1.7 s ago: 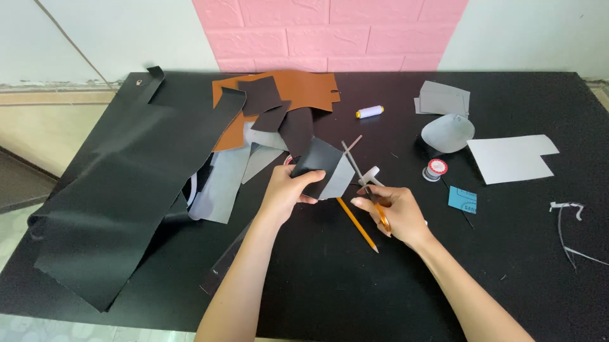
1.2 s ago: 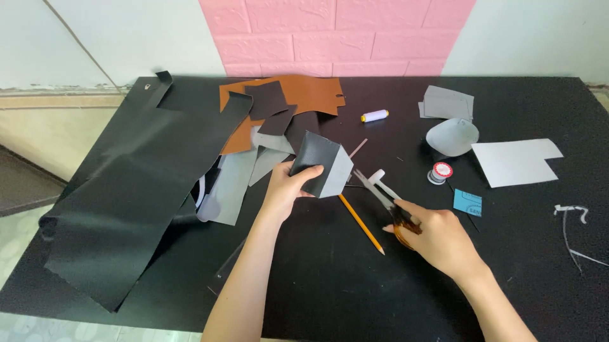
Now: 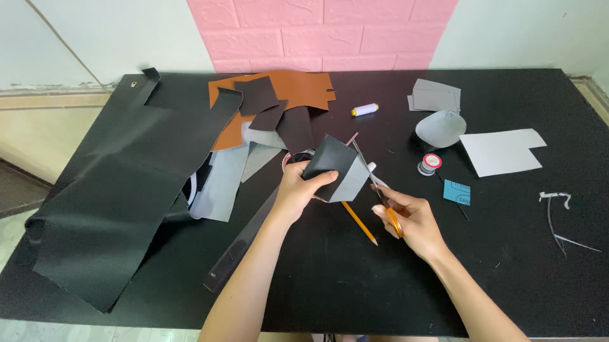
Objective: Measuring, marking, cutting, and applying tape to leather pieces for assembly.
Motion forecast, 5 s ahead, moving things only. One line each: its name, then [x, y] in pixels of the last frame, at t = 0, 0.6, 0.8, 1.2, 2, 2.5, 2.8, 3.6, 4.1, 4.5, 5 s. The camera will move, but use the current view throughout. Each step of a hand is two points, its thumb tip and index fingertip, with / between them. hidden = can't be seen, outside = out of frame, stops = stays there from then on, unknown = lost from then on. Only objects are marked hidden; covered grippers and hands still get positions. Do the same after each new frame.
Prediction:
black leather pouch with grey flap: [336, 170] [334, 169] [334, 170] [334, 170] [309, 153] [296, 148] [299, 148] [301, 151] [309, 154] [315, 158] [315, 158]
gold-handled scissors: [383, 199] [383, 198] [383, 199] [383, 199] [392, 209] [394, 219] [404, 226] stops
small grey leather offcuts: hidden hidden hidden hidden [338, 168] [338, 168] [338, 168] [385, 150] [395, 168] [420, 177] [440, 205]
small white mallet: [381, 182] [381, 182] [381, 182] [381, 182] [381, 182] [381, 182] [381, 182] [414, 207] [427, 222] stops
left hand: [337, 170]/[328, 171] [337, 171]/[328, 171] [338, 171]/[329, 172] [337, 172]/[328, 172] [310, 151]/[303, 159] [293, 146]/[291, 153] [298, 146]/[296, 153] [297, 149]/[295, 154] [306, 152]/[303, 159] [313, 155]/[309, 160] [310, 156]/[305, 155]
right hand: [375, 210]/[376, 187] [377, 209]/[376, 189] [377, 210]/[377, 188] [375, 211]/[377, 188] [407, 232]/[397, 204] [410, 237]/[411, 224] [338, 203]/[343, 175] [376, 158]/[384, 156] [393, 170]/[395, 170] [422, 181]/[422, 179] [449, 226]/[440, 210]

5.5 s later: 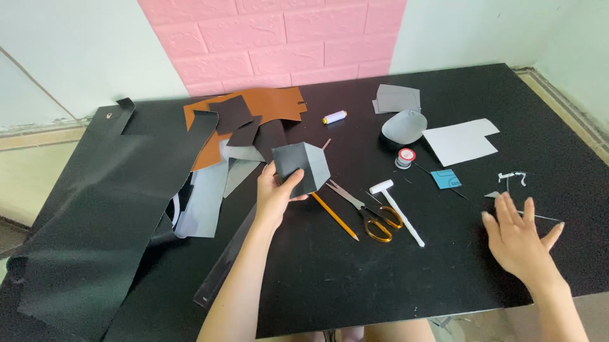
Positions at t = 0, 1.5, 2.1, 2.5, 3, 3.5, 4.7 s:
black leather pouch with grey flap: [302, 168] [333, 197] [333, 198] [332, 200] [341, 197] [336, 197] [290, 178]
left hand: [302, 170]/[291, 156] [315, 186]/[324, 175] [329, 183]/[329, 173] [330, 189]/[329, 175] [329, 186]/[328, 157] [337, 188]/[332, 176] [282, 159]/[282, 177]
right hand: [487, 217]/[496, 197] [355, 167]/[340, 169] [346, 187]/[340, 179] [344, 187]/[341, 181] [347, 176]/[346, 173] [340, 181]/[338, 175] [403, 154]/[416, 163]

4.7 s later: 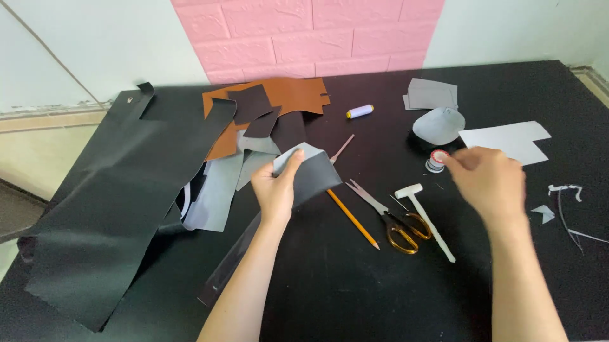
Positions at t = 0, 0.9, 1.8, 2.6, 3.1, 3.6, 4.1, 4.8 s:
black leather pouch with grey flap: [308, 174] [346, 200] [339, 188] [339, 192] [339, 193] [338, 190] [341, 189] [343, 196]
blue sandpaper square: hidden [501, 123] [349, 168] [347, 171] [344, 172] [352, 169] [360, 168] [349, 175]
left hand: [301, 153]/[299, 172] [341, 177]/[345, 165] [352, 180]/[353, 179] [350, 181]/[355, 182] [350, 183]/[355, 184] [348, 181]/[352, 181] [352, 181]/[352, 182] [360, 187]/[359, 186]
right hand: [438, 155]/[451, 166] [505, 150]/[507, 120] [370, 189]/[356, 169] [368, 192]/[353, 169] [366, 193]/[349, 170] [373, 190]/[356, 166] [380, 187]/[376, 154] [371, 190]/[381, 158]

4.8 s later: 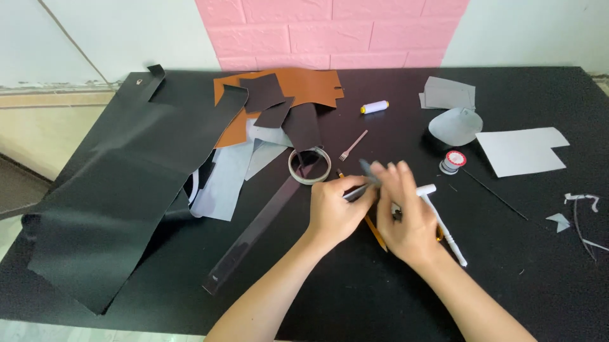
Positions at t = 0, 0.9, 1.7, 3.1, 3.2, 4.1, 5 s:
black leather pouch with grey flap: [358, 192] [355, 181] [356, 178] [366, 211] [369, 210] [351, 190] [374, 202]
blue sandpaper square: [368, 171] [382, 166] [397, 156] [379, 167] [386, 165] [367, 174] [384, 163]
left hand: [376, 184]/[375, 183] [374, 176]/[373, 169] [356, 164]/[358, 158] [384, 182]/[377, 168] [392, 186]/[376, 163] [368, 181]/[370, 196] [381, 189]/[357, 166]
right hand: [387, 188]/[402, 155] [396, 177]/[389, 175] [423, 170]/[407, 161] [392, 179]/[391, 169] [403, 177]/[401, 167] [384, 181]/[376, 181] [400, 173]/[396, 163]

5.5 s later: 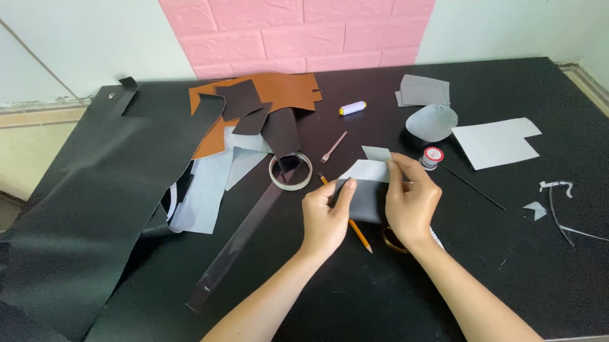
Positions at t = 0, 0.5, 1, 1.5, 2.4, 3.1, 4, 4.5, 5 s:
black leather pouch with grey flap: [364, 191] [352, 184] [339, 203] [348, 189] [343, 178] [350, 202] [354, 214] [358, 212] [358, 206]
blue sandpaper square: [376, 154] [372, 154] [347, 177] [355, 163] [447, 178] stops
left hand: [353, 183]/[356, 204] [347, 186]/[353, 189] [351, 194]/[352, 204] [348, 185]/[353, 184] [324, 169]/[324, 157] [345, 196]/[350, 177] [354, 194]/[356, 179] [337, 203]/[355, 174] [351, 202]/[355, 177]
right hand: [395, 165]/[387, 155] [401, 163]/[381, 158] [378, 183]/[358, 183] [388, 168]/[370, 166] [378, 170]/[367, 157] [382, 161]/[350, 175] [356, 185]/[348, 195] [361, 182]/[354, 191] [363, 180]/[357, 179]

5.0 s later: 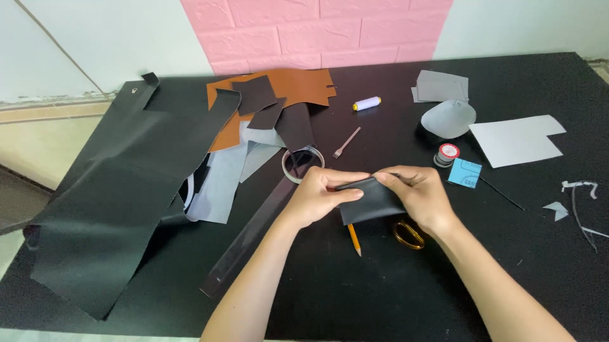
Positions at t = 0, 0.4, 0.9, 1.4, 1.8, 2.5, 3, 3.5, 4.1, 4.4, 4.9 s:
left hand: [363, 195]/[368, 171] [358, 190]/[363, 171] [365, 189]/[370, 166] [366, 192]/[371, 171] [368, 190]/[373, 174] [364, 185]/[370, 177] [365, 177]/[366, 168] [365, 185]/[361, 163] [358, 183]/[361, 160] [364, 177]/[364, 159] [357, 174]/[360, 163]
right hand: [377, 174]/[370, 174] [371, 189]/[368, 174] [374, 190]/[375, 157] [375, 191]/[372, 168] [376, 190]/[372, 173] [378, 182]/[372, 178] [376, 185]/[371, 164] [369, 191]/[361, 174] [384, 175]/[372, 174] [374, 181]/[367, 175] [373, 175]/[359, 176]

